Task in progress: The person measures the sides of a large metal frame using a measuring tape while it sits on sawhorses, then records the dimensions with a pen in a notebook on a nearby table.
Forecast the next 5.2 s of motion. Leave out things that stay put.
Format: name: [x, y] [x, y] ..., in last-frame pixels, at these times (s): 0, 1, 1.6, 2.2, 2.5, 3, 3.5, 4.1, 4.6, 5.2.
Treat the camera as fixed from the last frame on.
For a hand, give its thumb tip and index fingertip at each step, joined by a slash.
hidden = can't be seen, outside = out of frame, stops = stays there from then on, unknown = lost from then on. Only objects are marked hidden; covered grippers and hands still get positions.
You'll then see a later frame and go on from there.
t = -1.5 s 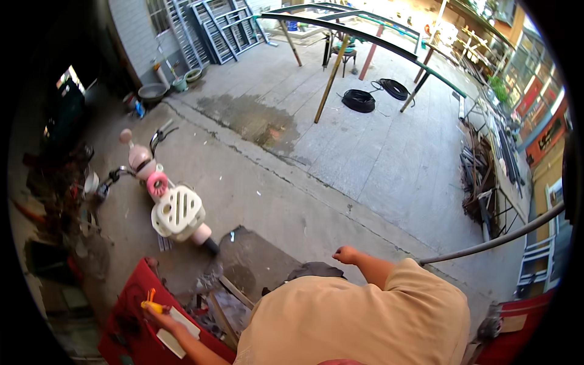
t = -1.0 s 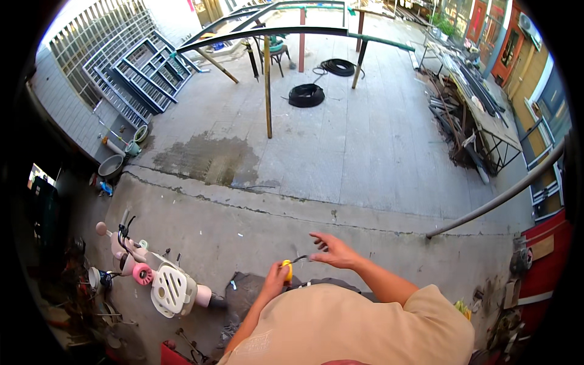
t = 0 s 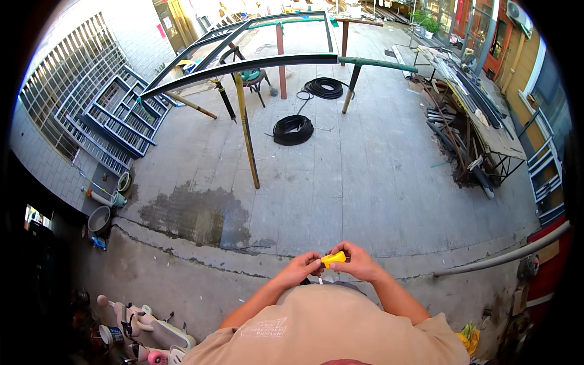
yellow tape measure: [333, 260] [336, 145] [348, 91] [362, 72] [360, 72] [350, 50] [353, 45] [339, 40] stops
left hand: [320, 261]/[323, 261] [312, 135]/[305, 132] [268, 49]/[263, 46] [291, 48]/[296, 53] [294, 53]/[297, 55] [304, 49]/[307, 43] [256, 62]/[256, 62] [221, 73]/[222, 73] stops
right hand: [330, 265]/[333, 254] [332, 151]/[332, 151] [346, 114]/[347, 119] [358, 78]/[362, 81] [353, 69]/[358, 73] [348, 56]/[353, 59] [369, 62]/[372, 62] [363, 59]/[367, 60] [357, 62]/[359, 61] [356, 61]/[358, 61]

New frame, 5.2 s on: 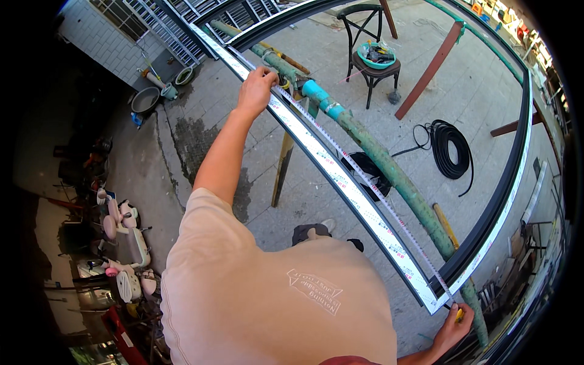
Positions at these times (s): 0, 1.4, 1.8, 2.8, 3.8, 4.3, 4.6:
yellow tape measure: [459, 314] [439, 306] [437, 304] [436, 306] stops
left hand: [271, 84]/[274, 82] [252, 66]/[253, 64] [252, 65]/[254, 63] [252, 66]/[254, 66] [250, 63]/[250, 62] stops

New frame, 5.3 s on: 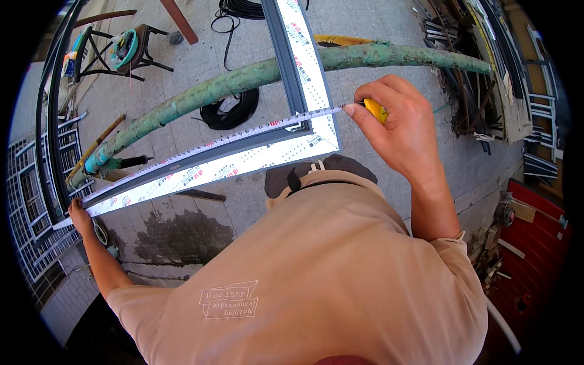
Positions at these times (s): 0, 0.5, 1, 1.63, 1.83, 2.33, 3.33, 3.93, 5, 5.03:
yellow tape measure: [375, 110] [375, 111] [374, 111] [375, 109] [375, 108] [375, 107] [368, 104] [413, 183] [333, 325] [334, 326]
right hand: [353, 108]/[364, 103] [354, 108]/[365, 103] [353, 109]/[364, 104] [352, 109]/[363, 104] [353, 109]/[364, 103] [353, 109]/[364, 103] [354, 109]/[366, 105] [393, 162]/[403, 158] [344, 326]/[339, 320] [344, 327]/[338, 321]

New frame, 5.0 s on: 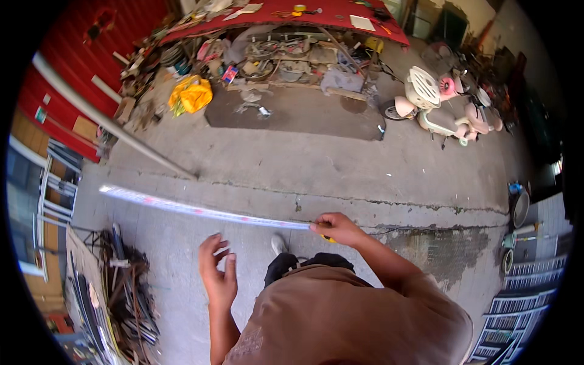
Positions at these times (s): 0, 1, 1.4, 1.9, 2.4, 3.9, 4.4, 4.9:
yellow tape measure: [326, 232] [347, 93] [330, 77] [332, 53] [327, 26] stops
red pen: hidden [380, 26] [380, 26] [380, 26] [380, 26] [370, 25] [368, 28] [367, 30]
left hand: [231, 256]/[220, 240] [343, 81]/[349, 95] [325, 66]/[331, 71] [336, 44]/[329, 52] [331, 27]/[327, 22] stops
right hand: [311, 230]/[316, 232] [359, 80]/[342, 87] [360, 54]/[354, 61] [370, 46]/[368, 51] [370, 33]/[372, 34] [366, 25]/[364, 26] [361, 29]/[362, 28] [361, 31]/[362, 30]

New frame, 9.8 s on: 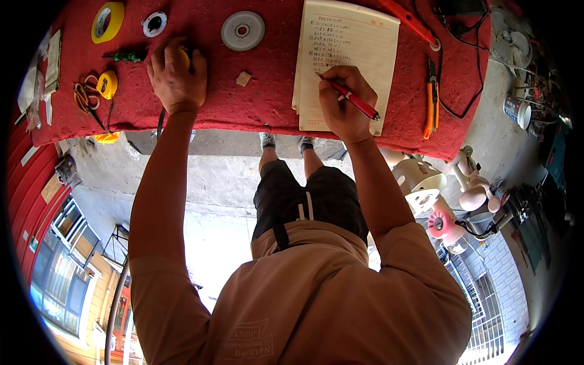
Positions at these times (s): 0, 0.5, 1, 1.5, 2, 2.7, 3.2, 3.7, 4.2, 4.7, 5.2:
red pen: [350, 97] [351, 98] [365, 94] [354, 92] [364, 95] [382, 100] [416, 98] [413, 97] [410, 97] [410, 100] [352, 92]
right hand: [326, 83]/[330, 79] [326, 83]/[331, 79] [336, 79]/[342, 74] [331, 78]/[336, 76] [335, 79]/[341, 78] [363, 75]/[370, 68] [407, 76]/[409, 72] [404, 76]/[407, 72] [402, 74]/[406, 69] [391, 77]/[393, 72] [324, 81]/[329, 75]

